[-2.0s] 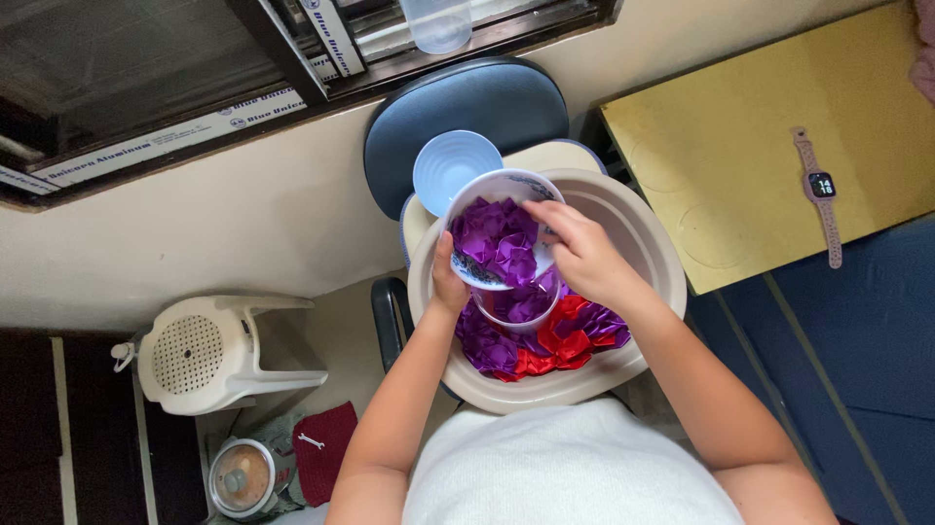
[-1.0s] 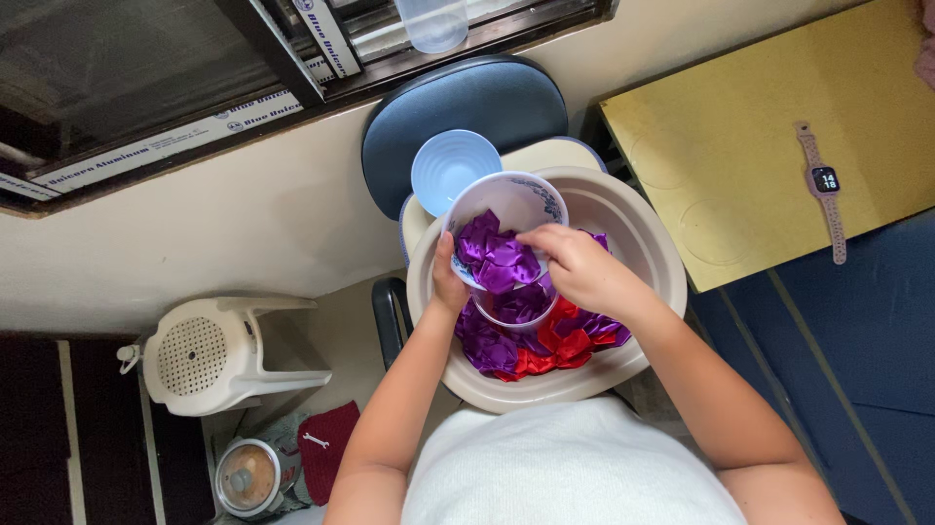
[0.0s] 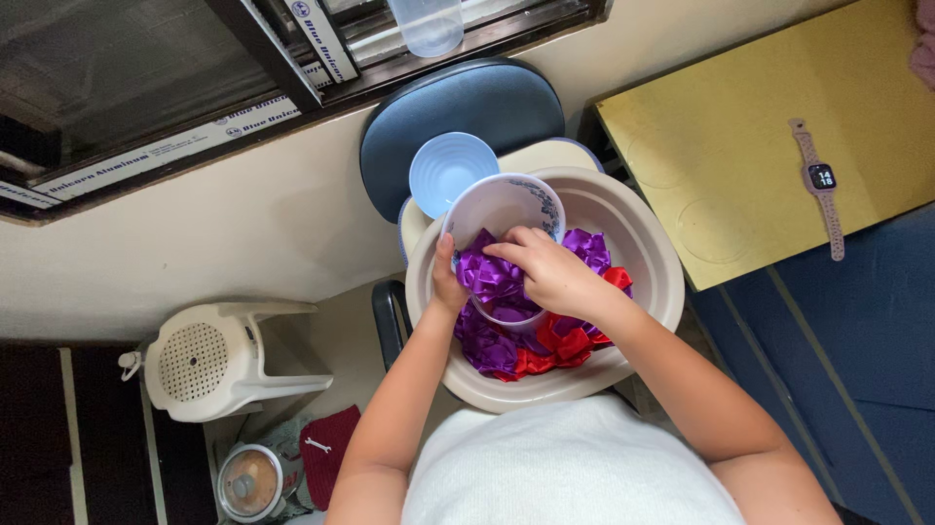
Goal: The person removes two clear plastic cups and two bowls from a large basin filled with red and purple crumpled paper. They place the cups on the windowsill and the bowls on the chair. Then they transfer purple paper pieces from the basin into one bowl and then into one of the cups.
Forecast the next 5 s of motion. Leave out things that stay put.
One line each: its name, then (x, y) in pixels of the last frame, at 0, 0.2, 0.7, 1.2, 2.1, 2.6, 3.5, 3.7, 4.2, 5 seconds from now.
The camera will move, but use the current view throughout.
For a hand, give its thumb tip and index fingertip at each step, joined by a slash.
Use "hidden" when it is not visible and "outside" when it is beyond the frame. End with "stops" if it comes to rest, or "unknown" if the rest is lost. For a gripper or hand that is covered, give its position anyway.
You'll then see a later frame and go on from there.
white bowl with blue floral pattern: (503, 229) (501, 228) (490, 221) (513, 231) (422, 220) (416, 248) (456, 276) (458, 278) (454, 278) (458, 270)
clear plastic cup: (510, 308) (510, 308) (510, 308) (510, 308) (511, 275) (536, 238) outside outside outside outside
bunch of purple paper pieces: (489, 270) (489, 269) (483, 262) (504, 284) (513, 278) (533, 246) outside outside outside outside
left hand: (441, 236)/(470, 214) (441, 236)/(466, 211) (442, 238)/(457, 196) (465, 254)/(480, 199) (365, 239)/(390, 211) (360, 274)/(380, 243) (400, 289)/(407, 264) (405, 292)/(413, 268) (401, 295)/(415, 272) (403, 273)/(431, 255)
right hand: (530, 271)/(486, 252) (534, 271)/(492, 253) (545, 275)/(499, 257) (527, 270)/(484, 248) (518, 325)/(539, 223) (546, 290)/(577, 182) (501, 23)/outside (495, 16)/outside (553, 153)/(548, 136) (551, 225)/(552, 217)

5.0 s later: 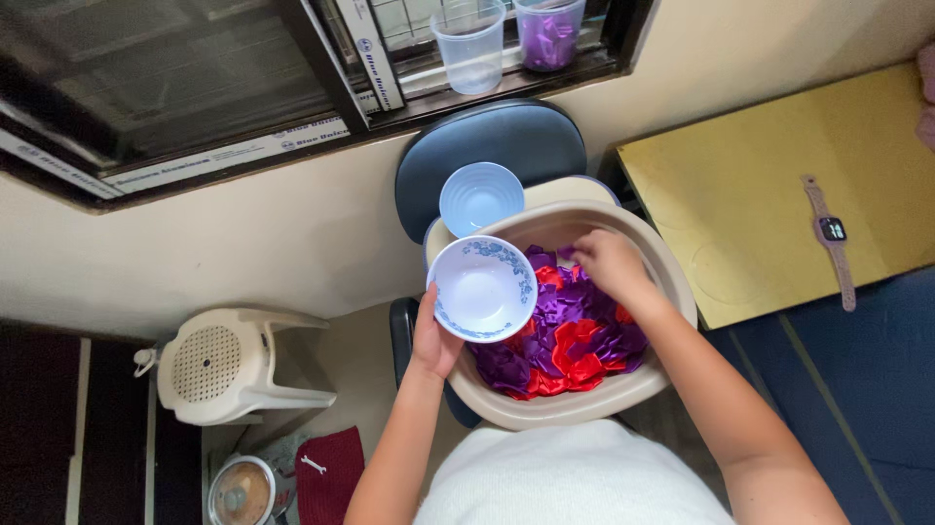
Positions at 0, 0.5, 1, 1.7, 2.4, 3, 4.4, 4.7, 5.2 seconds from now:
purple paper piece: (567, 254) (500, 289) (492, 289) (495, 290) hidden hidden hidden hidden hidden
purple paper piece: hidden hidden (574, 252) (492, 283) hidden hidden hidden hidden hidden
purple paper piece: hidden hidden hidden hidden hidden hidden (519, 272) (513, 293) (513, 292)
right hand: (574, 254)/(575, 247) (562, 278)/(569, 253) (585, 249)/(587, 241) (572, 269)/(561, 251) (552, 236)/(550, 224) (576, 258)/(571, 248) (528, 259)/(528, 252) (548, 263)/(559, 252) (571, 247)/(571, 232)

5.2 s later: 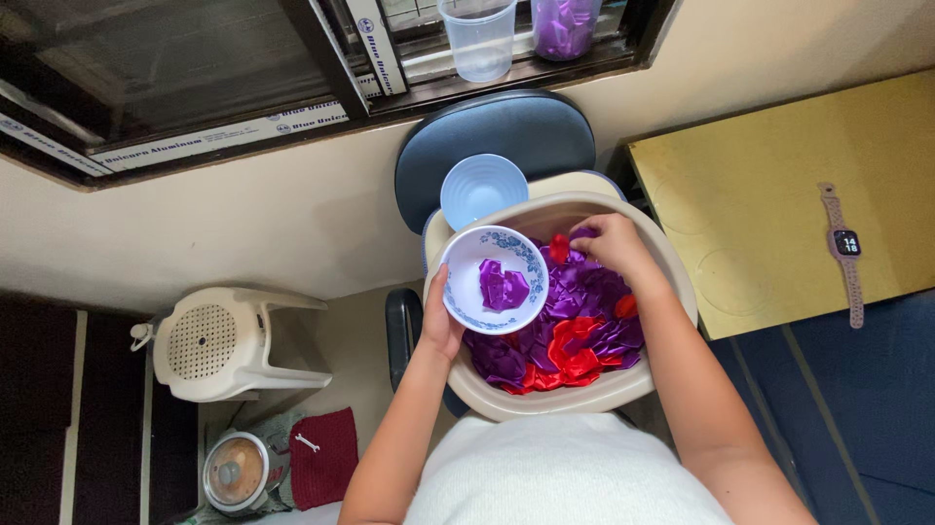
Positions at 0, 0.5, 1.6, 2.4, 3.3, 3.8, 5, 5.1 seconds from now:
right hand: (576, 243)/(576, 228) (520, 258)/(522, 246) (543, 247)/(536, 239) (551, 243)/(548, 227) (578, 257)/(583, 249) (554, 234)/(557, 229) (546, 243)/(554, 229) (547, 259)/(555, 242)

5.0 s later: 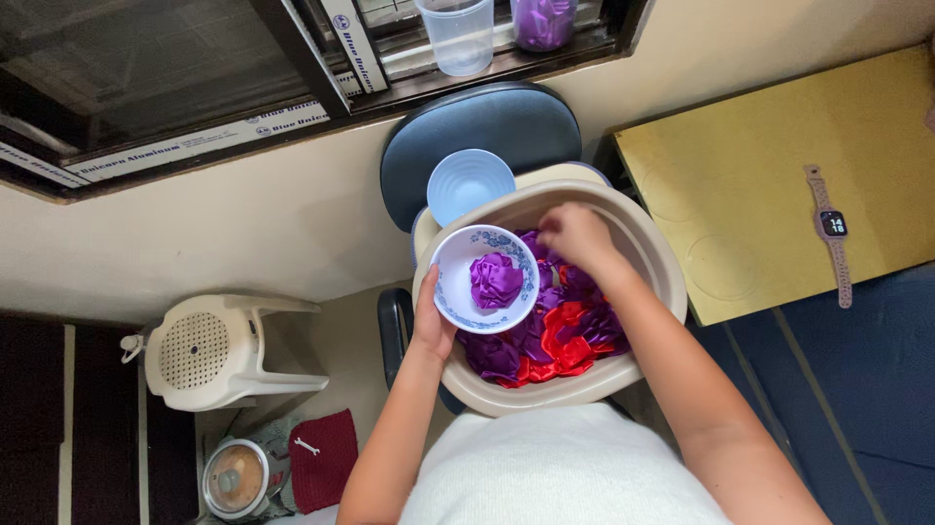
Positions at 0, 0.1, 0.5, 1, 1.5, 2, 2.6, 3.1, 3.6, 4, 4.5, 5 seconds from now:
purple paper piece: hidden hidden (526, 208) (479, 266) hidden hidden hidden hidden hidden hidden hidden hidden
right hand: (535, 242)/(542, 227) (537, 257)/(545, 240) (531, 225)/(536, 219) (533, 265)/(534, 250) (544, 219)/(546, 212) (536, 254)/(538, 246) (540, 235)/(545, 224) (530, 242)/(547, 234) (532, 221)/(533, 218) (548, 229)/(543, 222) (565, 244)/(562, 244) (510, 259)/(515, 250)

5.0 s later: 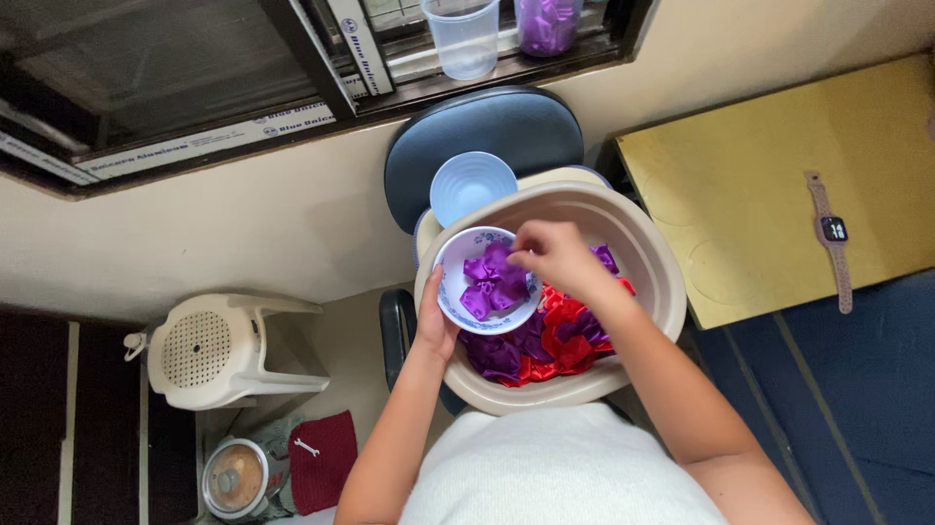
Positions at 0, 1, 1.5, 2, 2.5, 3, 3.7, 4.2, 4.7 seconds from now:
white bowl with blue floral pattern: (488, 280) (501, 293) (496, 285) (541, 304) (514, 295) (507, 298) (510, 301) (513, 300) (494, 292)
left hand: (436, 268)/(458, 257) (446, 277)/(470, 266) (443, 276)/(465, 262) (489, 291)/(510, 280) (459, 294)/(484, 272) (454, 295)/(477, 279) (457, 298)/(475, 285) (460, 297)/(477, 283) (440, 290)/(458, 275)
right hand: (511, 260)/(516, 250) (562, 271)/(553, 254) (600, 312)/(590, 301) (569, 297)/(560, 281) (631, 337)/(614, 319) (607, 285)/(607, 275) (608, 300)/(600, 293) (577, 277)/(571, 267) (573, 335)/(567, 317)

